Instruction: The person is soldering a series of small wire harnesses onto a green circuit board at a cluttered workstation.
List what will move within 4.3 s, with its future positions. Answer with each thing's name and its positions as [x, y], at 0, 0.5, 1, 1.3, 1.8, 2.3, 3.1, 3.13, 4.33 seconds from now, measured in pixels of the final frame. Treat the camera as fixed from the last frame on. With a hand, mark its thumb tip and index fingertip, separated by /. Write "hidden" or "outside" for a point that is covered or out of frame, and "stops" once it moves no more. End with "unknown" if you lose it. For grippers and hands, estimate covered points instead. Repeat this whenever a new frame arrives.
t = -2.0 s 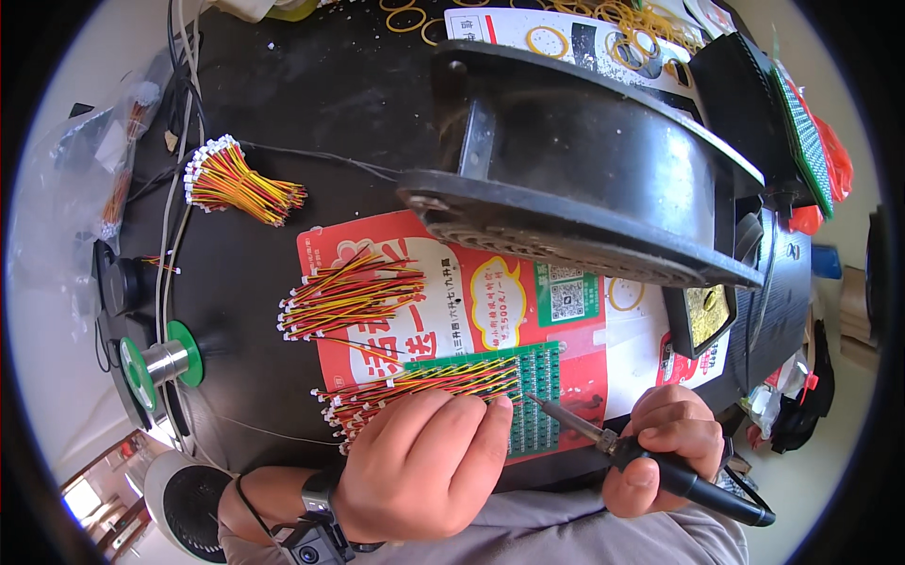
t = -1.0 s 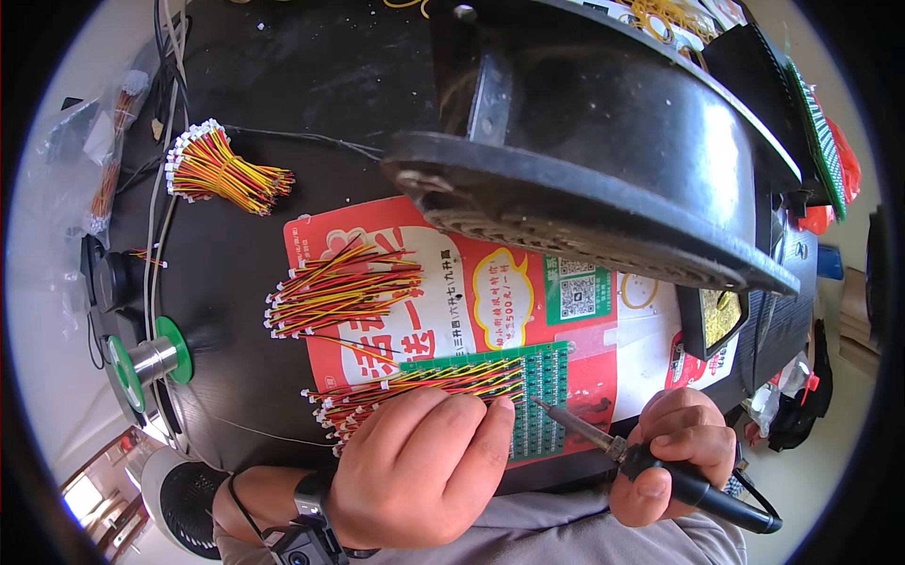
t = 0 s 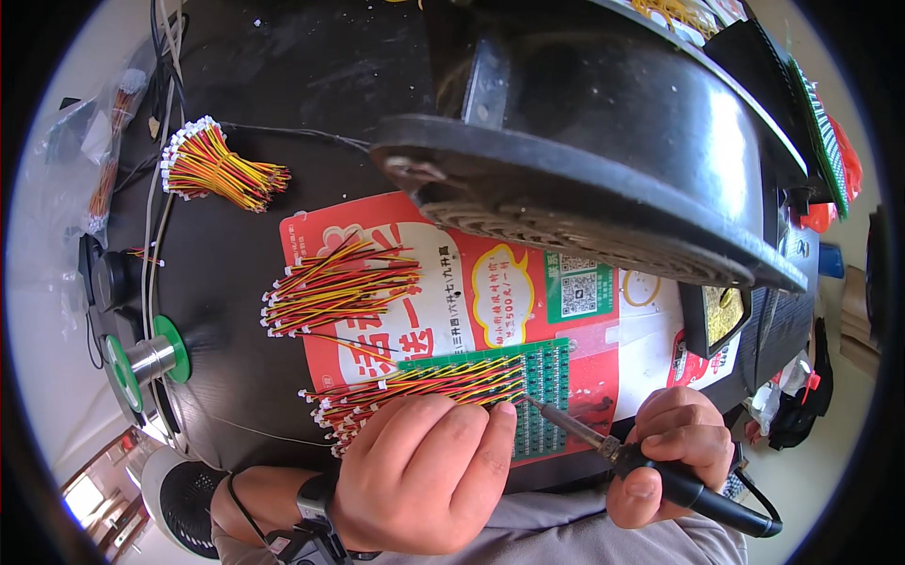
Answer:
left hand: [474, 441]/[500, 408] [471, 435]/[497, 410] [471, 434]/[497, 409] [470, 434]/[494, 407] [483, 440]/[494, 418] [475, 441]/[501, 408] [486, 440]/[492, 418] [485, 439]/[492, 418] [339, 366]/[350, 330]
right hand: [614, 487]/[654, 443] [626, 489]/[662, 442] [613, 485]/[653, 443] [641, 491]/[667, 445] [615, 472]/[658, 435] [625, 489]/[658, 444] [619, 491]/[655, 443] [624, 491]/[659, 444] [637, 470]/[671, 439]

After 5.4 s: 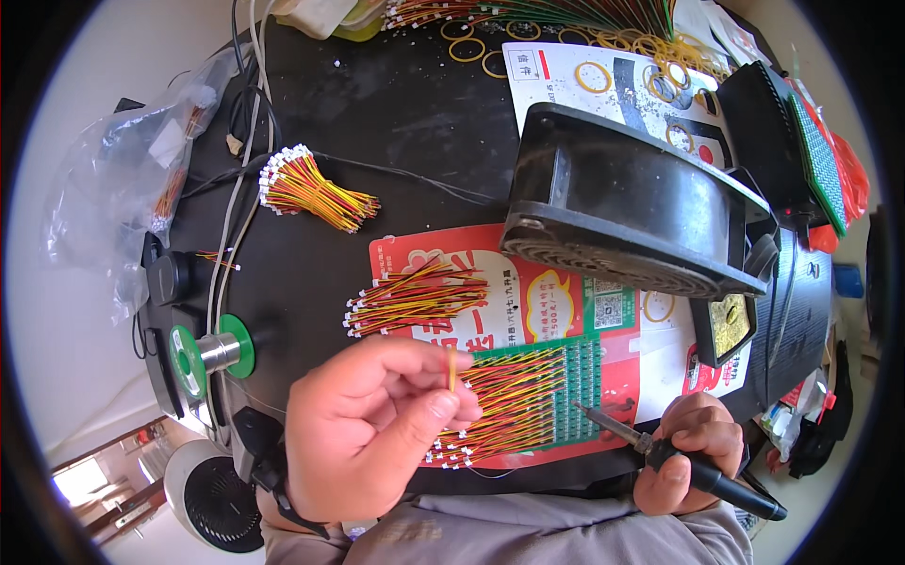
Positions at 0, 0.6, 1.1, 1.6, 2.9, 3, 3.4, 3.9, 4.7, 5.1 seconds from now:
red-yellow-black wire harness: [452, 373] [525, 422] [514, 401] stops
left hand: [440, 388]/[449, 371] [527, 438]/[550, 419] [522, 428]/[540, 403] [524, 429]/[543, 398] [528, 434]/[549, 406] [529, 433]/[550, 405] [528, 432]/[545, 406] [527, 428]/[547, 405] [531, 420]/[545, 404] [533, 423]/[546, 405]
right hand: [647, 465]/[681, 438] [658, 463]/[679, 433] [639, 456]/[674, 430] [636, 458]/[671, 428] [646, 465]/[673, 433] [645, 465]/[673, 432] [667, 467]/[685, 433] [655, 467]/[675, 434] stops

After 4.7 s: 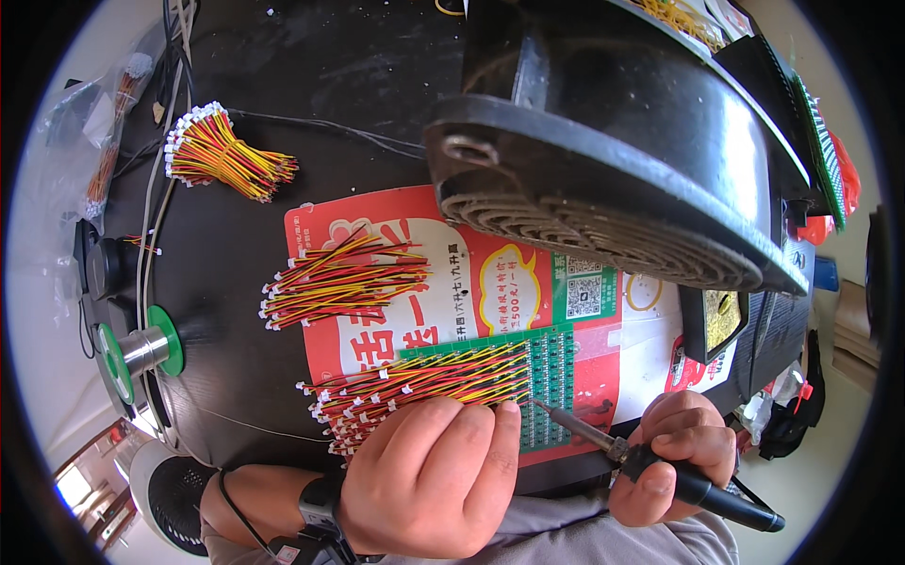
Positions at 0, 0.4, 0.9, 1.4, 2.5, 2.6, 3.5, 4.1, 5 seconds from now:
red-yellow-black wire harness: hidden hidden hidden hidden [420, 475] [459, 495] [511, 491] [488, 420] [474, 402]
left hand: [492, 426]/[507, 410] [494, 430]/[509, 412] [487, 426]/[502, 411] [486, 424]/[509, 405] [405, 440]/[406, 442] [468, 478]/[455, 481] [480, 468]/[516, 468] [470, 432]/[514, 415] [477, 434]/[496, 416]

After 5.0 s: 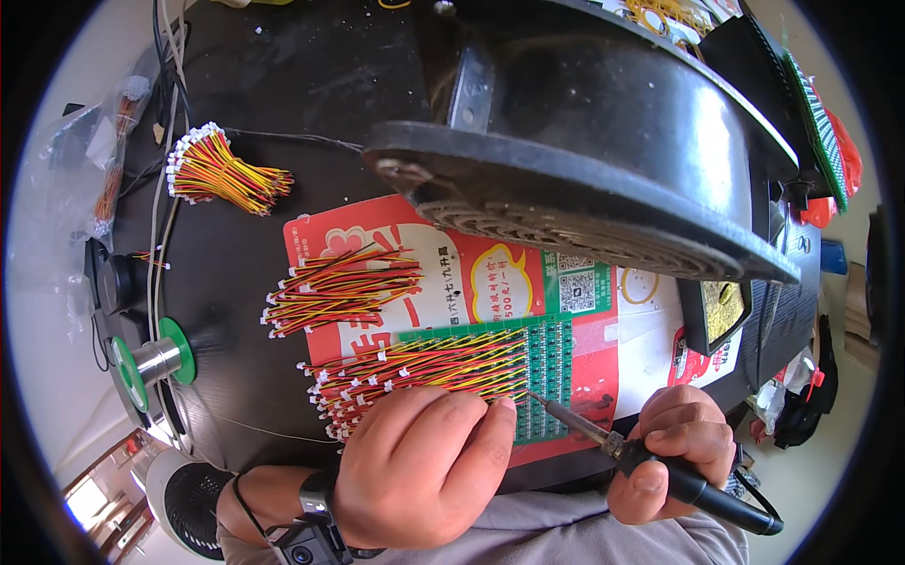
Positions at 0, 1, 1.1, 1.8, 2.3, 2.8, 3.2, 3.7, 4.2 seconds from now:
red-yellow-black wire harness: hidden hidden hidden hidden hidden hidden hidden [331, 315] [294, 337]
left hand: [479, 431]/[495, 413] [484, 436]/[512, 415] [483, 435]/[506, 415] [481, 433]/[506, 410] [479, 430]/[504, 411] [485, 430]/[509, 410] [478, 425]/[500, 405] [281, 350]/[286, 328] [255, 359]/[254, 334]

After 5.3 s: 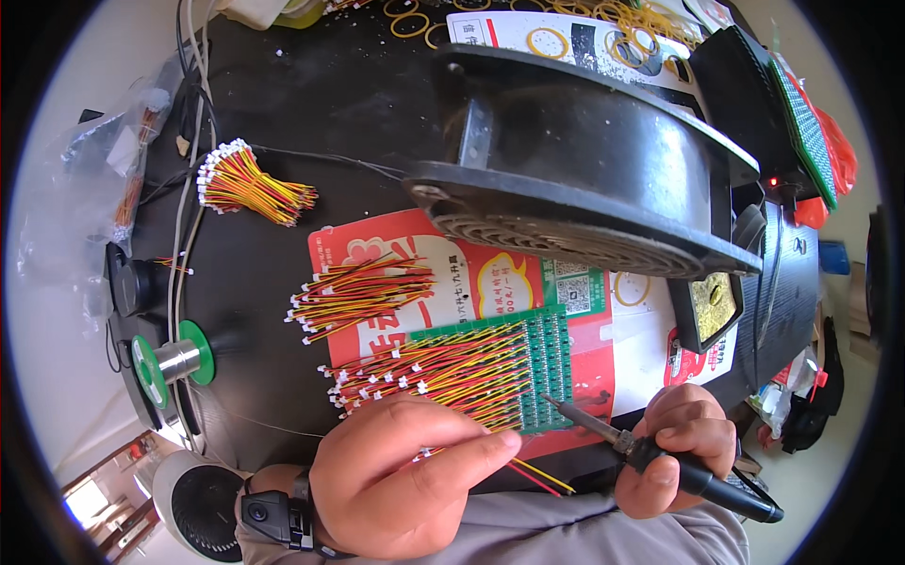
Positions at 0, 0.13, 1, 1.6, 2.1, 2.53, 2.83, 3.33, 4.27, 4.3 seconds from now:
red-yellow-black wire harness: [509, 460] [506, 463] [513, 430] [486, 399] [484, 398] [489, 404] stops
left hand: [470, 442]/[496, 441] [483, 442]/[491, 451] [496, 430]/[526, 416] [489, 428]/[512, 402] [494, 428]/[519, 399] [502, 430]/[525, 409] [497, 430]/[520, 416] [492, 426]/[515, 411] stops
right hand: [628, 466]/[665, 433] [629, 467]/[666, 436] [648, 476]/[666, 438] [635, 472]/[659, 434] [630, 471]/[657, 433] [640, 474]/[663, 437] [647, 468]/[667, 434] stops

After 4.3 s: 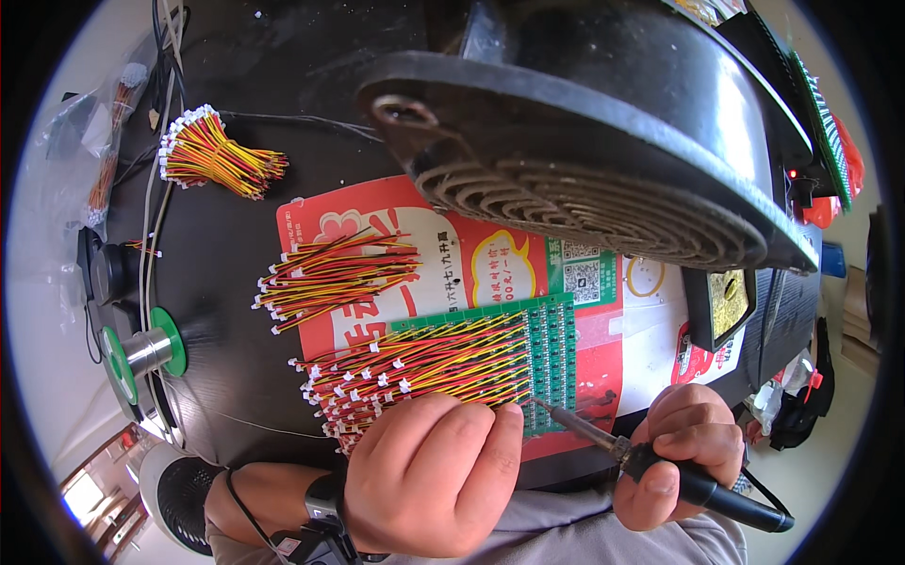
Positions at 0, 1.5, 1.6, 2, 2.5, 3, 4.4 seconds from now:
red-yellow-black wire harness: hidden hidden hidden hidden [311, 293] [339, 391] [476, 404]
left hand: [480, 427]/[507, 409] [476, 425]/[500, 402] [476, 427]/[504, 407] [237, 324]/[235, 292] [251, 318]/[250, 281] [315, 391]/[311, 390] [477, 429]/[505, 411]

